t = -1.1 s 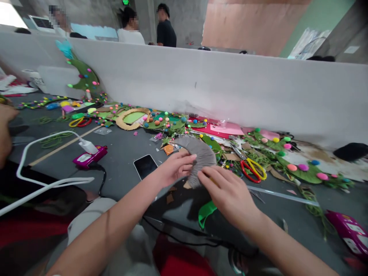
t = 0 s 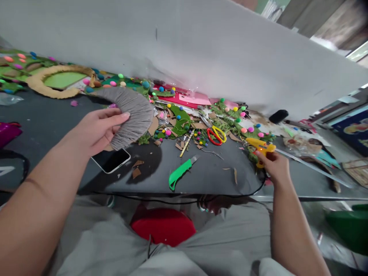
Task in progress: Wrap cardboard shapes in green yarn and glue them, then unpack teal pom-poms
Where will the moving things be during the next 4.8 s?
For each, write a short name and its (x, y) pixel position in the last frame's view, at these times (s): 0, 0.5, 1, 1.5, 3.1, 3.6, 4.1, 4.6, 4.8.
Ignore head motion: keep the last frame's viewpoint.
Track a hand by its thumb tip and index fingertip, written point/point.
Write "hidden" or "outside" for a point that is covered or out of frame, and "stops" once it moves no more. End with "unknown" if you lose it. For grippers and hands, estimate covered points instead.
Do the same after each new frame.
grey yarn-wrapped cardboard crescent: (137, 113) (140, 116) (139, 117) (156, 143) (178, 166) (179, 158) (175, 156) stops
yellow hot glue gun: (262, 149) (250, 154) stops
green utility knife: (181, 172) (181, 172) (181, 172) (188, 173) (218, 154) stops
left hand: (128, 117)/(127, 114) (132, 120)/(130, 117) (130, 120)/(128, 115) (152, 152)/(151, 144) unknown
right hand: (256, 152)/(259, 150) (246, 159)/(250, 158) (250, 169)/(260, 175) (185, 173)/(187, 170) (187, 176)/(182, 156) (189, 161)/(181, 152) (185, 147)/(182, 147) (134, 127)/(128, 101) (118, 133)/(114, 108)

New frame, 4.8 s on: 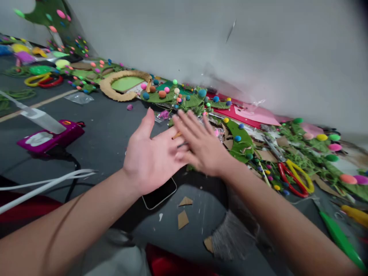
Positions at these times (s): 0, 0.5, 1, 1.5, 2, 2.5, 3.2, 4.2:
small clear bag of teal pom-poms: (201, 127) (201, 127) (207, 138) (202, 144) (202, 147) (203, 146) (205, 137) (205, 141)
left hand: (162, 109)/(197, 119) (187, 133)/(183, 118) (209, 147)/(212, 132) (200, 152)/(207, 137) (199, 152)/(210, 138) (200, 152)/(210, 139) (205, 138)/(207, 129) (207, 145)/(208, 133)
right hand: (175, 159)/(174, 122) (210, 124)/(213, 129) (225, 138)/(223, 140) (218, 146)/(214, 145) (216, 148)/(213, 148) (216, 150)/(218, 142) (217, 147)/(219, 145) (214, 147)/(212, 146)

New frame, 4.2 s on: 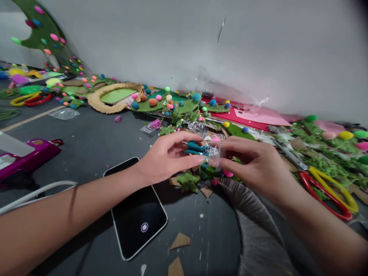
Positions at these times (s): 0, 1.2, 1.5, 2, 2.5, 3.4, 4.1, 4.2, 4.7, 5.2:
small clear bag of teal pom-poms: (202, 150) (204, 144) (201, 148) (203, 147) (208, 145) (211, 143) (207, 143) (207, 143) (207, 143) (209, 135)
left hand: (202, 157)/(204, 142) (202, 156)/(203, 137) (204, 162)/(203, 139) (202, 156)/(204, 142) (200, 148)/(203, 139) (200, 157)/(204, 135) (201, 154)/(201, 139) (200, 153)/(202, 138) (197, 144)/(197, 137) (199, 141)/(197, 139)
right hand: (212, 160)/(210, 159) (215, 149)/(210, 154) (210, 154)/(211, 159) (213, 152)/(214, 158) (215, 158)/(215, 155) (215, 151)/(215, 153) (210, 158)/(211, 158) (211, 156)/(213, 157) (212, 156)/(218, 147) (204, 160)/(201, 156)

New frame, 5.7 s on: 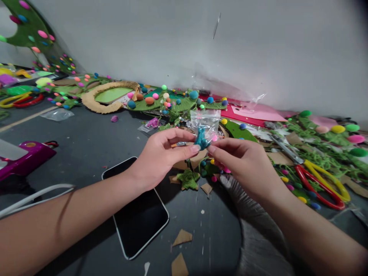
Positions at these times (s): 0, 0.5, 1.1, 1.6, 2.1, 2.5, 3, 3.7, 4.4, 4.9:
small clear bag of teal pom-poms: (204, 132) (205, 133) (202, 132) (203, 132) (208, 136) (209, 134) (213, 140) stops
left hand: (202, 149)/(196, 140) (202, 147)/(195, 141) (197, 144)/(191, 138) (198, 145)/(192, 139) (197, 141)/(197, 133) (201, 148)/(201, 145) (206, 158)/(207, 156) (202, 149)/(203, 144) (202, 158)/(203, 159) (200, 157)/(201, 162)
right hand: (207, 152)/(207, 152) (208, 154)/(209, 156) (213, 157)/(212, 160) (214, 148)/(214, 158) (214, 145)/(217, 158) (215, 145)/(210, 148) (200, 157)/(203, 163) (204, 160)/(203, 166) (208, 156)/(210, 164) (207, 154)/(208, 164)

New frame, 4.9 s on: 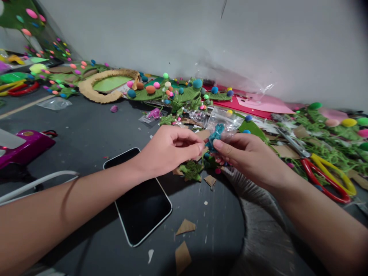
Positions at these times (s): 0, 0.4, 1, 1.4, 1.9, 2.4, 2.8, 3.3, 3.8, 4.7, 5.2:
small clear bag of teal pom-poms: (220, 130) (214, 130) (218, 127) (216, 128) (217, 128) (219, 125) (217, 127) (214, 132) (216, 129) (221, 128) (210, 136)
left hand: (205, 148)/(205, 153) (203, 147)/(203, 151) (207, 145)/(207, 145) (205, 146)/(205, 149) (200, 142)/(200, 145) (199, 142)/(200, 144) (201, 147)/(201, 148) (199, 151)/(198, 155) (202, 147)/(204, 149) (206, 145)/(206, 141) (207, 141)/(204, 139)
right hand: (213, 145)/(213, 155) (218, 143)/(218, 152) (222, 136)/(221, 150) (220, 138)/(219, 151) (224, 135)/(225, 152) (226, 134)/(224, 146) (210, 144)/(211, 145) (206, 147)/(212, 156) (210, 143)/(212, 150) (214, 146)/(214, 149) (210, 150)/(211, 149)

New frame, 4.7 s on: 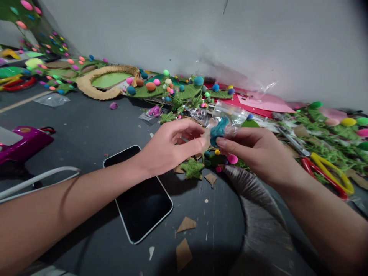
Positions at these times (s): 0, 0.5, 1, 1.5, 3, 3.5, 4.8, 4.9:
small clear bag of teal pom-poms: (223, 126) (211, 133) (209, 137) (235, 170) (264, 217) (258, 224) (229, 196) (233, 198)
left hand: (207, 143)/(208, 139) (209, 139)/(206, 137) (208, 140)/(207, 137) (231, 170)/(233, 151) (274, 224)/(255, 193) (271, 232)/(254, 199) (230, 195)/(229, 189) (234, 199)/(233, 191)
right hand: (216, 144)/(215, 147) (211, 148)/(213, 147) (210, 146)/(215, 149) (235, 198)/(242, 187) (321, 246)/(306, 224) (300, 249)/(296, 229) (239, 214)/(236, 189) (238, 215)/(236, 192)

